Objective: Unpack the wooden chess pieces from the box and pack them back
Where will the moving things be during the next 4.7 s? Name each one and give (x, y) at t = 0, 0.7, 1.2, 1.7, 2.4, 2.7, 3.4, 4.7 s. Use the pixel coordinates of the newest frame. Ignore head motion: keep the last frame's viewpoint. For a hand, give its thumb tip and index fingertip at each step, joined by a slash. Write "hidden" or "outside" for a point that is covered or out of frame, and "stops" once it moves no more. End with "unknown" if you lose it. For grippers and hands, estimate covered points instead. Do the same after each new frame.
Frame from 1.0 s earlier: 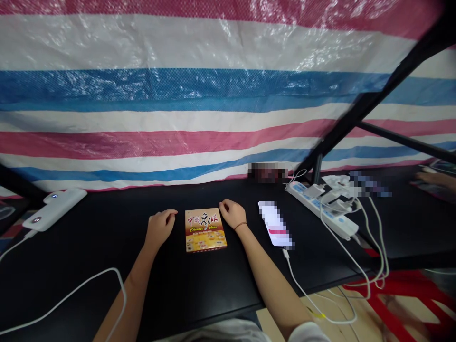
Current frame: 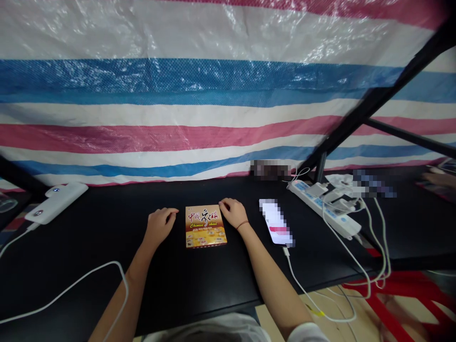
yellow printed chess box lid with white inside: (205, 226) (187, 221) (159, 231) (151, 230) (132, 232) stops
chess box tray: hidden (199, 236) (199, 236) (197, 227) (182, 228) stops
left hand: (174, 214)/(178, 213) (170, 217)/(173, 207) (169, 179)/(175, 178) (164, 208)/(166, 209) (153, 204)/(158, 196) (170, 208)/(174, 209) (171, 213)/(171, 212) (168, 212)/(168, 215)
right hand: (221, 204)/(220, 208) (190, 196)/(191, 193) (198, 204)/(192, 201) (213, 211)/(209, 210) (196, 213)/(192, 208) (197, 212)/(192, 208) (198, 209)/(194, 205) (203, 200)/(202, 201)

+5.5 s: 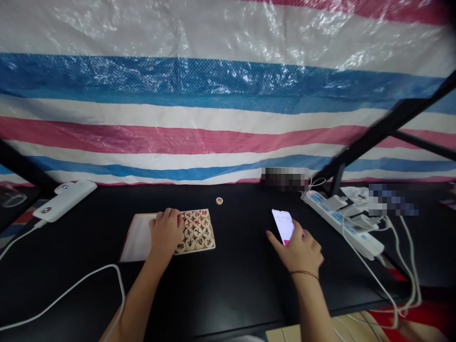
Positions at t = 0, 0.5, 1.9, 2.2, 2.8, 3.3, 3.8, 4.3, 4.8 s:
smartphone with white screen and red button: (287, 231) (320, 253) stops
round wooden chess piece: hidden hidden hidden hidden hidden (193, 214) (227, 202) stops
round wooden chess piece: hidden hidden hidden hidden hidden hidden (183, 208) (200, 215) (230, 199)
left hand: (179, 217)/(179, 218) (181, 216)/(183, 216) (178, 213)/(181, 214) (185, 213)/(182, 219) (190, 216)/(187, 218) (194, 215)/(191, 216) (185, 212)/(182, 204) (196, 222)/(200, 213) (192, 217)/(197, 212)
right hand: (271, 228)/(293, 220) (314, 261)/(340, 253) (220, 203)/(218, 201) (213, 206)/(214, 198) (210, 208)/(208, 208) (198, 219)/(195, 211) (228, 204)/(228, 202) (198, 221)/(198, 215) (230, 202)/(229, 199)

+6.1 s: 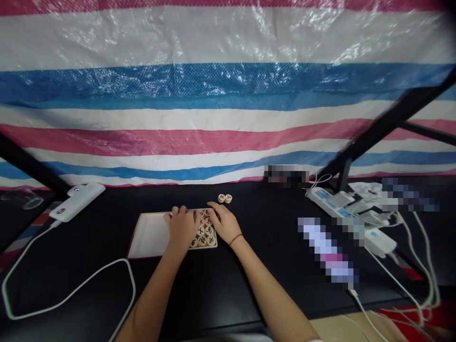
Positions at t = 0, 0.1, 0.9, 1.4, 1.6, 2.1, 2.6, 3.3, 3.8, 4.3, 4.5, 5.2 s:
round wooden chess piece: hidden hidden (202, 208) (239, 196) (243, 197) (236, 200) (237, 200) hidden hidden hidden hidden hidden
round wooden chess piece: hidden hidden hidden (188, 205) (184, 205) (197, 210) (208, 213) (237, 199) stops
left hand: (197, 211)/(193, 216) (198, 213)/(195, 217) (202, 210)/(200, 207) (190, 207)/(188, 202) (189, 208)/(184, 200) (200, 214)/(199, 205) (204, 219)/(209, 208) (200, 215)/(202, 204) (198, 215)/(198, 202) (203, 213)/(201, 218) (206, 214)/(204, 218) (208, 212)/(207, 208)
right hand: (209, 210)/(206, 205) (209, 212)/(204, 210) (206, 218)/(205, 205) (238, 200)/(241, 192) (243, 200)/(244, 198) (232, 202)/(231, 200) (209, 217)/(207, 210) (237, 203)/(237, 201) (234, 202)/(236, 199) (212, 210)/(213, 206) (213, 211)/(213, 206) (207, 216)/(207, 208)

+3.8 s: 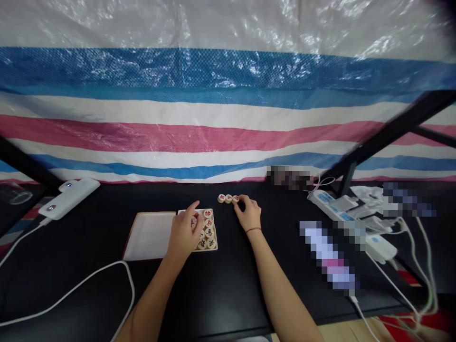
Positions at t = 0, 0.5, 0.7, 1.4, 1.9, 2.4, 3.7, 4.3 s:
round wooden chess piece: hidden hidden hidden (211, 212) (247, 199) (242, 201) hidden hidden
round wooden chess piece: hidden hidden hidden hidden (201, 210) (211, 217) (243, 199) (242, 198)
left hand: (198, 216)/(199, 203) (204, 214)/(201, 218) (207, 215)/(204, 218) (210, 213)/(208, 210) (202, 213)/(202, 208) (214, 221)/(214, 214) (205, 219)/(209, 216) (199, 216)/(203, 213)
right hand: (235, 203)/(237, 199) (213, 211)/(214, 207) (214, 212)/(214, 207) (208, 218)/(208, 209) (246, 202)/(247, 196) (219, 215)/(217, 212) (241, 203)/(243, 200) (241, 203)/(243, 199)

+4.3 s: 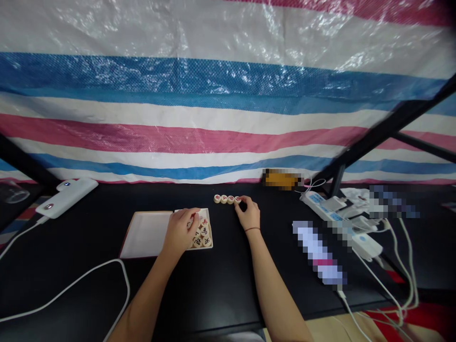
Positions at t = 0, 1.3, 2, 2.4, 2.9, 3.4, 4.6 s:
left hand: (196, 215)/(200, 212) (180, 217)/(181, 221) (181, 216)/(182, 215) stops
right hand: (237, 204)/(239, 200) (208, 215)/(205, 217) (266, 186)/(273, 178) (266, 185)/(275, 177) (266, 185)/(277, 177) (266, 183)/(279, 175) (270, 188)/(276, 176)

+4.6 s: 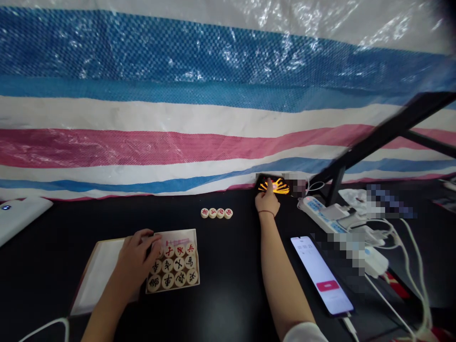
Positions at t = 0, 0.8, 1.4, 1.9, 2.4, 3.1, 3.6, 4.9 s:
round wooden chess piece: hidden hidden hidden hidden hidden hidden (181, 253) (205, 230)
round wooden chess piece: hidden hidden hidden hidden hidden hidden (174, 246) (211, 225)
left hand: (158, 243)/(160, 237) (158, 245)/(160, 244) (158, 256)/(159, 253) (158, 254)/(161, 250) (156, 247)/(160, 246) (162, 258)/(164, 251) (175, 253)/(176, 243) (160, 238)/(164, 226)
right hand: (264, 195)/(271, 181) (219, 234)/(214, 231) (198, 240)/(194, 234) (196, 250)/(188, 240) (195, 256)/(192, 247) (194, 254)/(195, 246) (177, 260)/(177, 244) (212, 230)/(211, 222)

